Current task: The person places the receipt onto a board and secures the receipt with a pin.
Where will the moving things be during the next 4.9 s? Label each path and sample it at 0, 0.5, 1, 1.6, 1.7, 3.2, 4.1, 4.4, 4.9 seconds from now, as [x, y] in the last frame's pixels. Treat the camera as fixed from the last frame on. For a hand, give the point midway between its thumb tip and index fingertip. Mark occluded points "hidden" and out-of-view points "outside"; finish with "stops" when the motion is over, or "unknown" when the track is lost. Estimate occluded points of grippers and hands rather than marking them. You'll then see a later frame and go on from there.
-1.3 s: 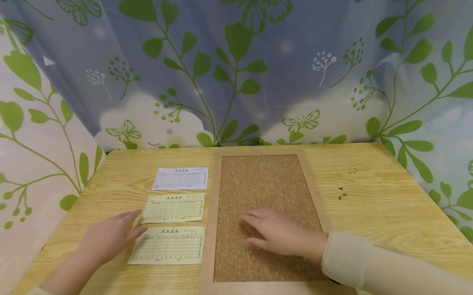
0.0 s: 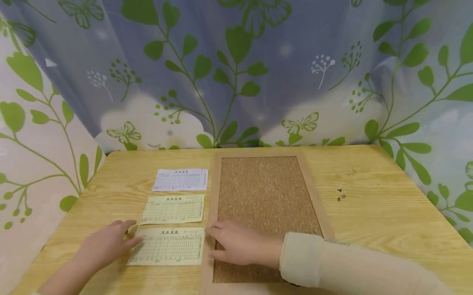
left hand: [146, 228] [145, 240] [142, 242] [141, 241] [141, 241] [144, 239] [137, 240] stops
right hand: [208, 237] [198, 238] [198, 242] [200, 245] [200, 245] [196, 243] [201, 243] [200, 244] [205, 245]

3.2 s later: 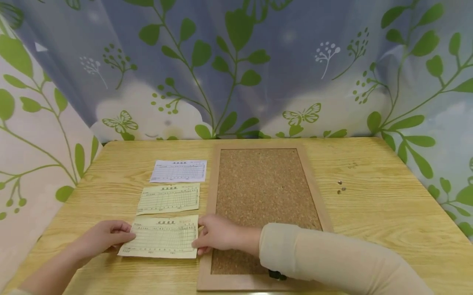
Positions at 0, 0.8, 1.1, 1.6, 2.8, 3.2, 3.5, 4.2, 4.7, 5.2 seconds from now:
yellow paper receipt: [160, 237] [159, 236] [158, 237] [162, 238] [188, 235] [198, 233] [208, 232] [231, 227] [243, 224] [249, 225]
left hand: [142, 231] [135, 232] [134, 232] [136, 234] [154, 232] [163, 230] [175, 229] [196, 225] [208, 223] [216, 224]
right hand: [194, 236] [199, 236] [198, 237] [203, 238] [227, 234] [236, 231] [246, 232] [266, 224] [278, 223] [284, 224]

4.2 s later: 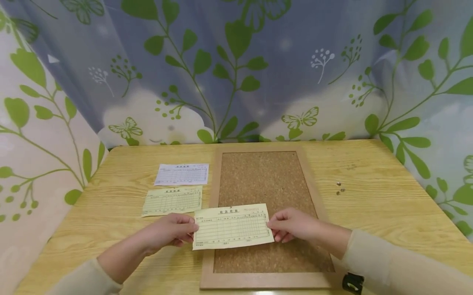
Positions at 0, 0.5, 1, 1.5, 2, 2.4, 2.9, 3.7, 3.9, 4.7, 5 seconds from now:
yellow paper receipt: [232, 227] [243, 225] [250, 225] [257, 225] [262, 222] [264, 221] [265, 216] [266, 209] [266, 206] [266, 196] [266, 193]
left hand: [199, 225] [210, 223] [217, 224] [225, 224] [229, 223] [231, 225] [232, 221] [235, 213] [235, 210] [236, 201] [236, 198]
right hand: [265, 224] [277, 223] [284, 223] [290, 224] [293, 223] [295, 222] [295, 217] [295, 211] [297, 208] [296, 198] [296, 196]

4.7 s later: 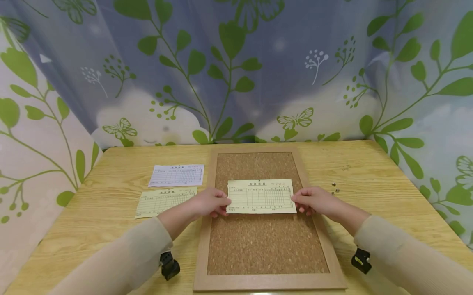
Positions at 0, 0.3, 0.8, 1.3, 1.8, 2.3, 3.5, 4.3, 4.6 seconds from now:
yellow paper receipt: [261, 197] [261, 194] [258, 189] [259, 188] [259, 184] [258, 181] [257, 174] stops
left hand: [230, 202] [230, 199] [230, 194] [231, 192] [232, 189] [232, 186] [231, 179] stops
right hand: [291, 199] [291, 197] [288, 192] [286, 191] [286, 188] [286, 184] [282, 179] [283, 177] [281, 175]

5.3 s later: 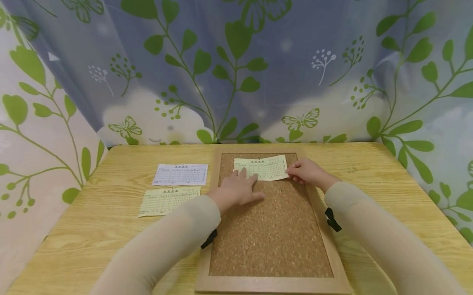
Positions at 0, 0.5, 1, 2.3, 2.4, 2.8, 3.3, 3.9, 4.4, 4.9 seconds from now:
right hand: [285, 173] [286, 173] [291, 173] [325, 175] [325, 176] [329, 174] [339, 179] [336, 190] stops

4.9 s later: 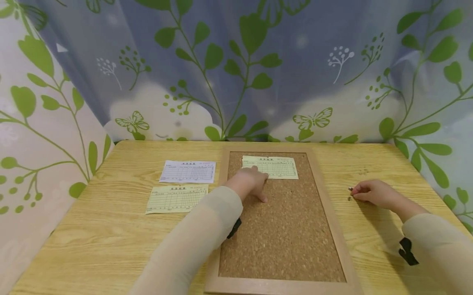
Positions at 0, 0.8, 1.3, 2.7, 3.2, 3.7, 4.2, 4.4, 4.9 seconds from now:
metal thumbtack: [353, 195] [344, 189] [327, 184] [294, 166] [287, 162] [280, 159] [276, 158] [274, 158] [271, 158]
right hand: [347, 194] [338, 186] [323, 182] [292, 166] [285, 161] [279, 158] [275, 157] [273, 157] [270, 155]

